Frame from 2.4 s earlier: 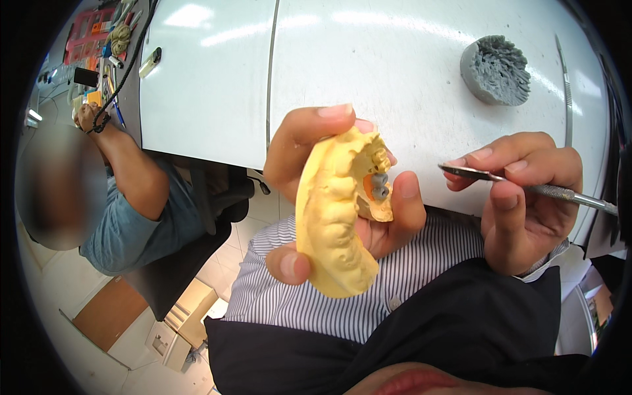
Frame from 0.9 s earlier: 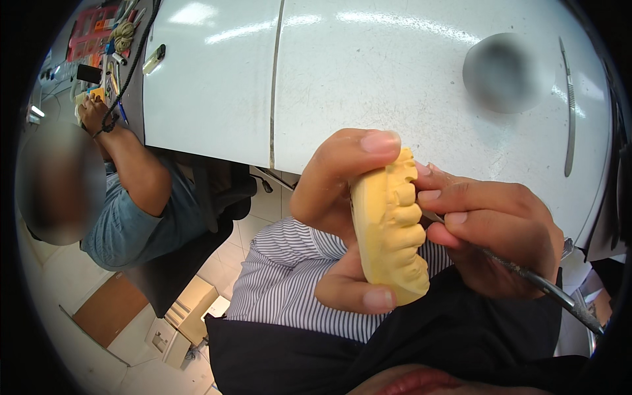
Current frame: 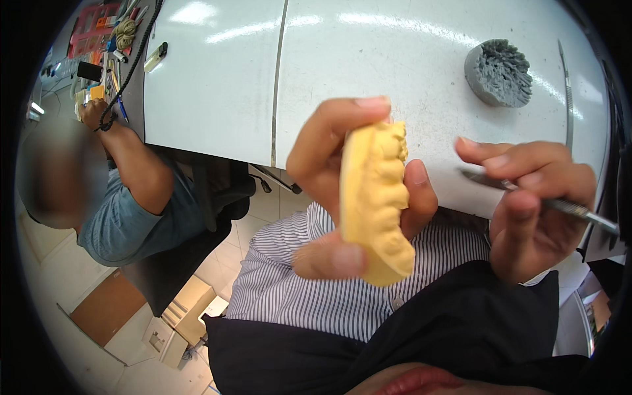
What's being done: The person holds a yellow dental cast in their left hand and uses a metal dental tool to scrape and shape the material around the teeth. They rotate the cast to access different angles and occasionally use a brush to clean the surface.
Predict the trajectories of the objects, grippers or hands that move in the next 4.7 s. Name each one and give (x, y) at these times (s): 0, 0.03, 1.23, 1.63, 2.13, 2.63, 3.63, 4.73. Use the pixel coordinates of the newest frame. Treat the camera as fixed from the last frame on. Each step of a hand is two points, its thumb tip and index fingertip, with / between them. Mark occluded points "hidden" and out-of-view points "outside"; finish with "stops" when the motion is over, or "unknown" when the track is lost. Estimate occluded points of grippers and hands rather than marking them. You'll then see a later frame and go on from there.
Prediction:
yellow dental cast: (376, 201) (368, 196) (353, 166) (356, 160) (365, 143) (364, 149) (363, 149) (399, 251)
metal wax carving tool: (545, 200) (556, 193) (583, 166) (584, 169) (548, 202) (531, 211) (528, 202) (604, 196)
left hand: (438, 164)/(330, 221) (435, 156)/(323, 219) (445, 176)/(282, 138) (440, 161)/(312, 133) (434, 193)/(328, 102) (436, 196)/(323, 115) (436, 195)/(324, 113) (466, 291)/(392, 252)
right hand: (508, 206)/(519, 177) (527, 200)/(535, 171) (574, 162)/(556, 144) (559, 143)/(549, 125) (467, 168)/(497, 152) (456, 177)/(483, 168) (457, 172)/(480, 163) (567, 175)/(588, 159)

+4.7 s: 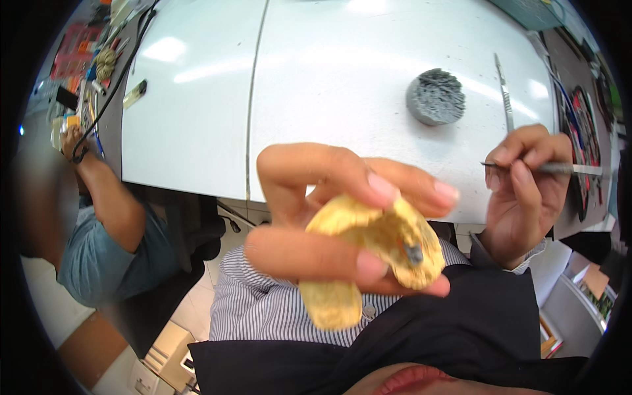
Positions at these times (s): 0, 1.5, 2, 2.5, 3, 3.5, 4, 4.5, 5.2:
yellow dental cast: (370, 247) (341, 145) (340, 152) (348, 151) (355, 150) (357, 147) (358, 147) (360, 152) (365, 154)
metal wax carving tool: (548, 168) (495, 94) stops
blue and clear toothbrush: (561, 87) (463, 116) (437, 113) (439, 105) (455, 87) (461, 71) (468, 82) (466, 93) (459, 87)
left hand: (439, 278)/(364, 239) (356, 144)/(350, 117) (363, 152)/(355, 123) (367, 150)/(360, 121) (374, 153)/(368, 113) (376, 150)/(376, 93) (375, 151)/(378, 94) (379, 155)/(383, 96) (384, 160)/(387, 105)
right hand: (514, 165)/(531, 146) (496, 124)/(478, 88) (474, 112)/(452, 61) (460, 108)/(438, 62) (476, 96)/(459, 53) (470, 87)/(460, 50) (482, 95)/(466, 52) (476, 101)/(478, 67) (474, 99)/(496, 73)

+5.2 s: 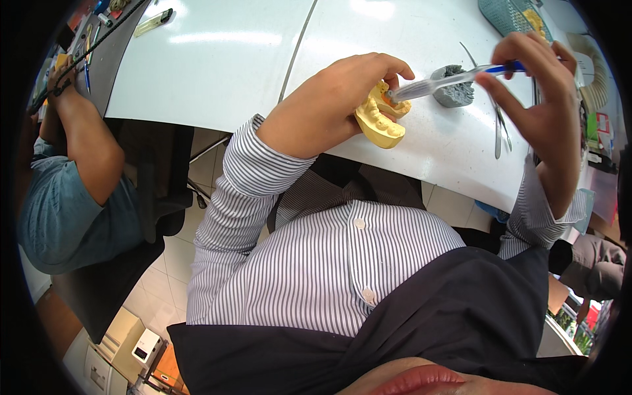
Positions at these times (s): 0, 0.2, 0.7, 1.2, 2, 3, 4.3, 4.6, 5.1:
yellow dental cast: (381, 115) (381, 116) (381, 114) (380, 115) (381, 124) (370, 116) (378, 129) (375, 127) (364, 107)
blue and clear toothbrush: (464, 77) (472, 85) (468, 89) (465, 84) (470, 96) (464, 96) (495, 97) (512, 82) (520, 98)
left hand: (395, 123)/(410, 76) (395, 124)/(411, 77) (396, 121)/(411, 68) (394, 120)/(412, 68) (390, 124)/(408, 72) (390, 132)/(400, 60) (396, 148)/(417, 70) (395, 142)/(415, 65) (390, 128)/(388, 61)
right hand: (477, 85)/(497, 70) (481, 87)/(500, 72) (482, 93)/(500, 82) (481, 87)/(495, 72) (475, 104)/(495, 89) (472, 100)/(493, 88) (497, 99)/(512, 76) (513, 85)/(527, 72) (554, 100)/(556, 99)

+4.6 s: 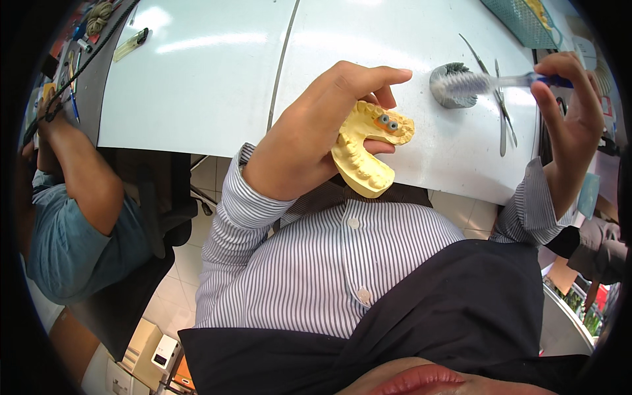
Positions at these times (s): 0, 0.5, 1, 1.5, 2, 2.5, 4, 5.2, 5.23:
yellow dental cast: (369, 145) (356, 123) (352, 108) (382, 171) (354, 70) (385, 97) (391, 112) (391, 106) (392, 106)
metal wax carving tool: (494, 87) (494, 87) (494, 87) (494, 87) (494, 87) (495, 81) (519, 112) (491, 141) (490, 142)
blue and clear toothbrush: (518, 81) (526, 93) stops
left hand: (392, 156)/(411, 74) (386, 142)/(380, 69) (384, 127)/(368, 54) (416, 172)/(408, 43) (394, 126)/(346, 32) (404, 147)/(388, 39) (403, 149)/(406, 67) (401, 137)/(400, 50) (400, 138)/(400, 51)
right hand: (521, 87)/(536, 71) (560, 93)/(561, 91) (537, 97)/(543, 87) (424, 174)/(444, 124) (413, 156)/(426, 136) (504, 96)/(509, 94) (502, 115)/(507, 103) (437, 137)/(454, 122) (437, 138)/(453, 123)

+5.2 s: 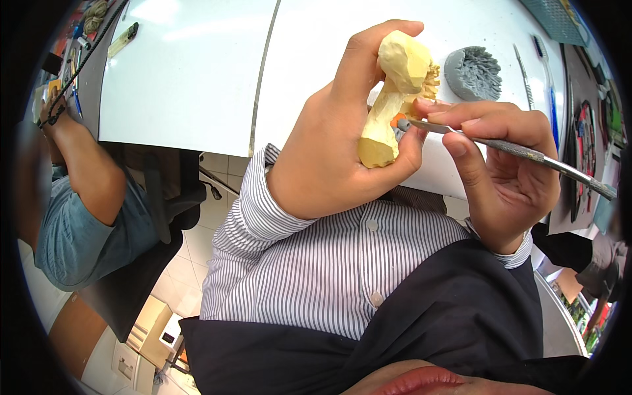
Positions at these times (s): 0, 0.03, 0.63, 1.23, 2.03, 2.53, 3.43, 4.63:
yellow dental cast: (399, 97) (400, 97) (399, 98) (400, 97) (401, 92) (396, 90) (389, 91) (375, 82)
metal wax carving tool: (515, 149) (515, 150) (512, 173) (512, 167) (517, 166) (516, 161) (510, 135) (553, 106)
left hand: (410, 133)/(409, 30) (408, 134)/(409, 31) (413, 138)/(408, 41) (420, 139)/(411, 47) (419, 134)/(408, 36) (417, 132)/(401, 33) (414, 132)/(396, 31) (333, 50)/(408, 42)
right hand: (452, 138)/(473, 121) (451, 139)/(472, 123) (441, 144)/(460, 129) (438, 141)/(459, 126) (446, 136)/(460, 119) (444, 132)/(458, 115) (444, 125)/(456, 105) (524, 96)/(519, 88)

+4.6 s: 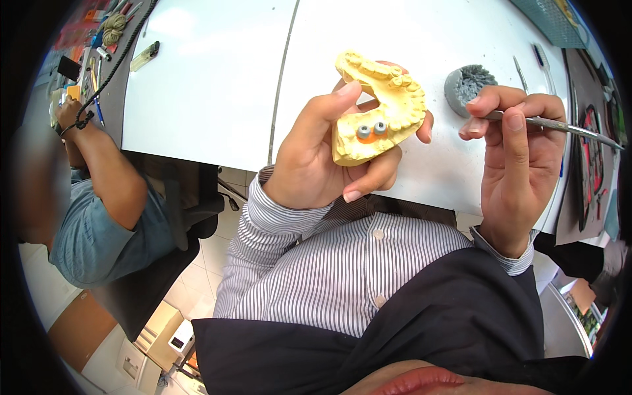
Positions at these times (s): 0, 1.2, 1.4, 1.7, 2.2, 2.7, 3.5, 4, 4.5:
metal wax carving tool: (548, 123) (489, 187) (482, 192) (482, 189) (494, 186) (490, 186) (488, 191) (488, 192) (486, 196)
left hand: (341, 82)/(410, 68) (379, 97)/(418, 110) (378, 98)/(417, 112) (380, 96)/(419, 113) (380, 89)/(424, 109) (372, 91)/(421, 114) (357, 77)/(417, 124) (355, 76)/(417, 127) (367, 82)/(413, 115)
right hand: (520, 114)/(515, 107) (434, 145)/(445, 139) (429, 146)/(439, 141) (430, 148)/(440, 143) (433, 144)/(443, 137) (431, 142)/(441, 136) (428, 148)/(439, 142) (425, 146)/(437, 140) (424, 154)/(436, 148)

